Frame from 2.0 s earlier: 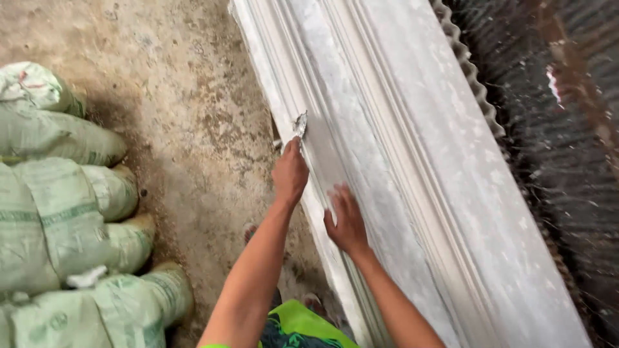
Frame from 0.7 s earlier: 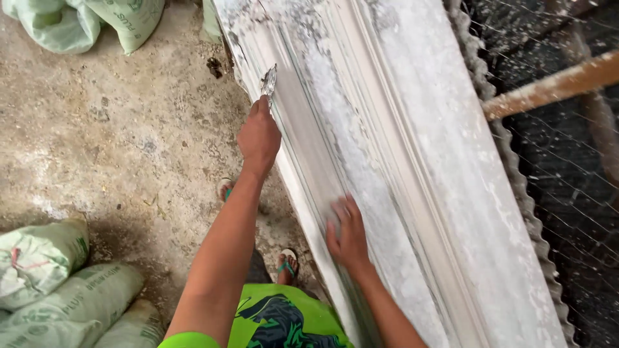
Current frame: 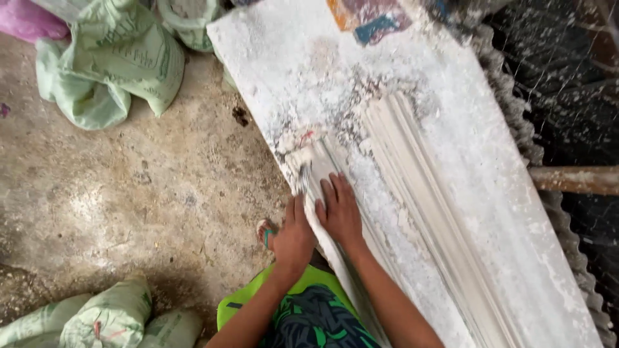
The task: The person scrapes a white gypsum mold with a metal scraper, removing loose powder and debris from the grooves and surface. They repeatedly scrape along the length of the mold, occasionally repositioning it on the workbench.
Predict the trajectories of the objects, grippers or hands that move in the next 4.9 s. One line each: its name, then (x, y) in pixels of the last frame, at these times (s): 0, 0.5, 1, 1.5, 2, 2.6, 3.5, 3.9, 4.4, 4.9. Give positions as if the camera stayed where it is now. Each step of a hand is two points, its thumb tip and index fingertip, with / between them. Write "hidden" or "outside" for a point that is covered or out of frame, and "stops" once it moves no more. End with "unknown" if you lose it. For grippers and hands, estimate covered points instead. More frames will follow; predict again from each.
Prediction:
metal scraper with purple patterned handle: (300, 188) (267, 175) (267, 161) (272, 150) (279, 145) (328, 87) (363, 105) (369, 103) stops
left hand: (300, 222)/(298, 194) (277, 179)/(269, 159) (250, 188)/(254, 169) (246, 167)/(262, 151) (253, 158)/(268, 146) (318, 105)/(319, 93) (339, 111)/(355, 104) (346, 113)/(354, 108) (343, 111)/(352, 105) (355, 106)/(360, 104)
right hand: (318, 199)/(321, 180) (312, 194)/(310, 182) (301, 138)/(300, 134) (300, 152)/(307, 153) (288, 121)/(289, 130) (378, 82)/(375, 86) (377, 105)/(391, 86) (365, 107)/(389, 89) (368, 108)/(393, 92) (371, 103)/(395, 88)

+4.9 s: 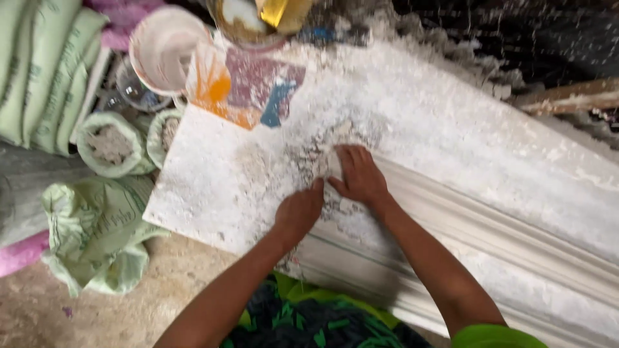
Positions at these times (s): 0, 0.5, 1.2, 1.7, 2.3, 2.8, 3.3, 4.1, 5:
metal scraper with purple patterned handle: (321, 181) (301, 184) (299, 206) (306, 195) (321, 184) (324, 180) (312, 180) (284, 222) (293, 201)
left hand: (312, 202)/(315, 188) (302, 186)/(298, 183) (298, 219)/(293, 209) (303, 212)/(303, 196) (308, 205)/(313, 189) (308, 206)/(311, 194) (302, 198)/(303, 180) (290, 238)/(287, 231) (287, 217)/(286, 204)
right hand: (324, 179)/(335, 148) (325, 175)/(328, 149) (326, 163)/(322, 157) (323, 166)/(329, 164) (322, 162)/(327, 164) (346, 161)/(337, 157) (345, 163)/(338, 159) (324, 173)/(326, 164) (326, 151)/(327, 162)

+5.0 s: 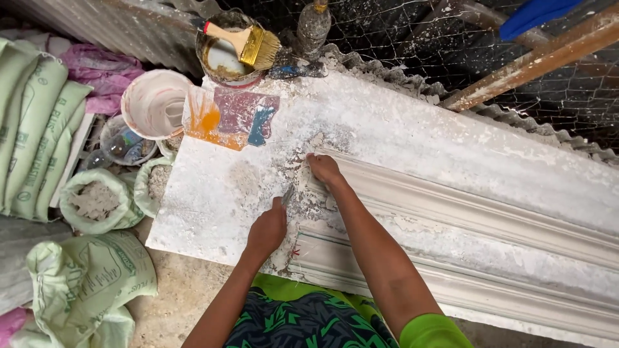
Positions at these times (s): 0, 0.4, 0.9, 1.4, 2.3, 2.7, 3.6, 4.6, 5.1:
metal scraper with purple patterned handle: (286, 197) (307, 182) (312, 177) (308, 172) (315, 168) (317, 165) (306, 169) (314, 158) (291, 172)
left hand: (283, 210)/(281, 202) (295, 206)/(299, 187) (308, 198)/(306, 186) (301, 185)/(302, 180) (307, 188)/(309, 174) (312, 181)/(311, 175) (302, 185)/(299, 171) (305, 173)/(307, 167) (312, 168)/(303, 160)
right hand: (307, 156)/(309, 168) (313, 162)/(317, 162) (318, 160)/(321, 161) (320, 160)/(316, 151) (324, 160)/(318, 154) (323, 160)/(318, 152) (324, 156)/(327, 158) (328, 163)/(332, 169) (328, 162)/(328, 164)

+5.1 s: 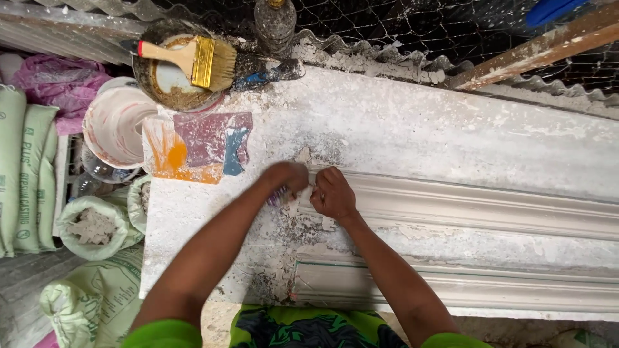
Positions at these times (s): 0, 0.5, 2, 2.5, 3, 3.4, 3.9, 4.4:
metal scraper with purple patterned handle: (280, 195) (269, 230) (281, 198) (301, 199) (336, 258) (386, 207) (409, 190) (365, 182)
left hand: (302, 189)/(292, 177) (272, 240)/(271, 229) (294, 197)/(292, 179) (299, 217)/(297, 211) (342, 267)/(340, 265) (389, 214)/(367, 201) (388, 198)/(391, 189) (345, 194)/(346, 185)
right hand: (317, 187)/(318, 188) (305, 198)/(301, 187) (316, 186)/(320, 187) (316, 193)/(316, 191) (357, 250)/(349, 223) (409, 233)/(396, 204) (427, 197)/(410, 184) (381, 186)/(365, 176)

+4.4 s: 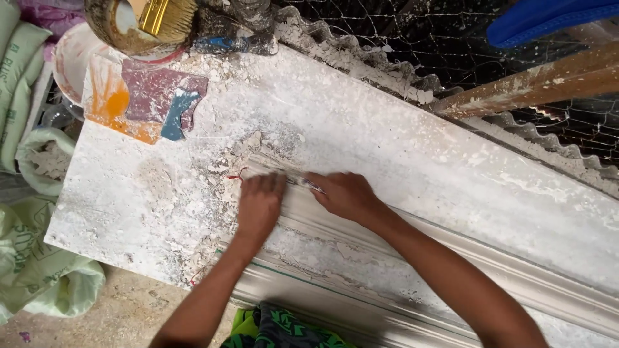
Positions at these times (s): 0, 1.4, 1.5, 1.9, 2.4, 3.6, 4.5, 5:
metal scraper with purple patterned handle: (301, 182) (292, 182) (302, 195) (291, 177) (379, 203) (594, 298) outside outside
small thin metal pick: hidden (417, 294) (451, 308) (457, 317) (450, 327) outside outside hidden
left hand: (278, 189)/(284, 180) (284, 193)/(282, 183) (293, 201)/(291, 187) (276, 177)/(300, 180) (368, 203)/(377, 203) (586, 297)/(586, 296) outside outside
right hand: (315, 190)/(304, 176) (420, 299)/(420, 281) (447, 315)/(453, 302) (450, 317)/(465, 304) (447, 316)/(456, 304) outside outside outside

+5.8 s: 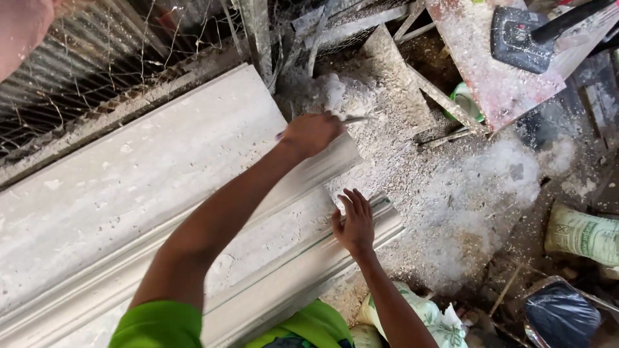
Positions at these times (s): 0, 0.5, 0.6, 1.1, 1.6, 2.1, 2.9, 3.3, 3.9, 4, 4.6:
metal scraper with purple patterned handle: (340, 122) (173, 331) outside outside outside outside outside outside outside outside outside
left hand: (333, 131)/(334, 131) outside/(175, 329) outside outside outside outside outside outside outside outside outside
right hand: (338, 211)/(339, 196) (337, 206)/(340, 193) (337, 207)/(341, 196) outside outside outside outside outside outside outside outside

